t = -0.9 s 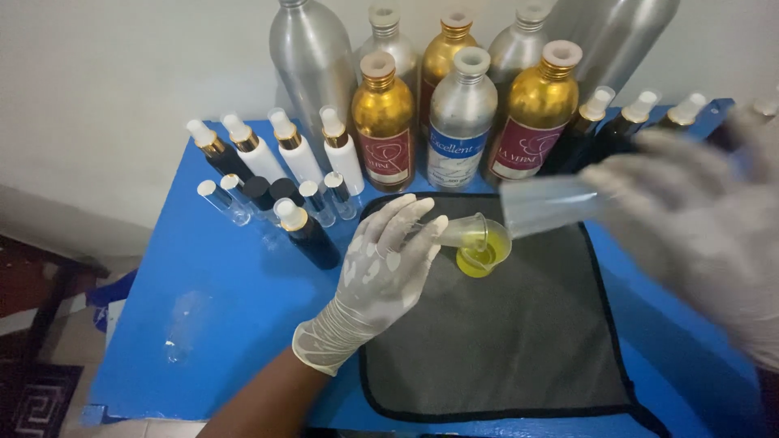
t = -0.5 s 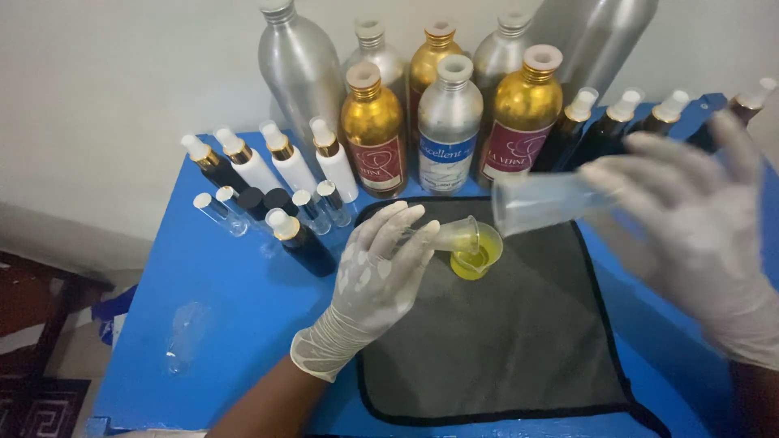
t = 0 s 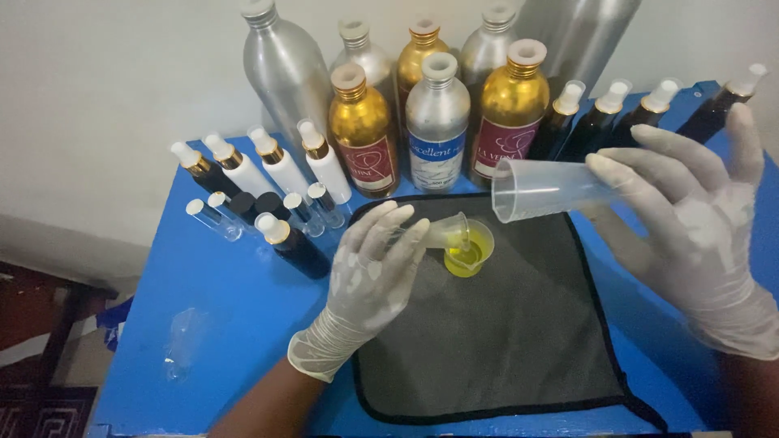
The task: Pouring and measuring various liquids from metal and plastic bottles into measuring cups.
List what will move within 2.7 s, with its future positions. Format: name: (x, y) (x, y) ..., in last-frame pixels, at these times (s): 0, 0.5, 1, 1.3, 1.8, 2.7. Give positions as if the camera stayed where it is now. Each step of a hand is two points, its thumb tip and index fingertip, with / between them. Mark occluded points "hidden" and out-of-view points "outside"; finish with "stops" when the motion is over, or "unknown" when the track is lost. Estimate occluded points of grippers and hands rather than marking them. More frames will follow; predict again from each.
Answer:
small clear measuring cylinder: (437, 234) (440, 232) (440, 232) (426, 225) (421, 223) (429, 235)
large translucent measuring cylinder: (555, 189) (552, 190) (527, 210) (575, 195) (707, 193) (711, 194)
left hand: (421, 253)/(425, 222) (422, 253)/(426, 223) (425, 257)/(425, 224) (424, 252)/(412, 213) (421, 251)/(413, 220) (432, 265)/(419, 234)
right hand: (584, 213)/(574, 169) (580, 218)/(571, 176) (558, 237)/(551, 189) (582, 246)/(600, 191) (670, 232)/(698, 205) (638, 281)/(669, 265)

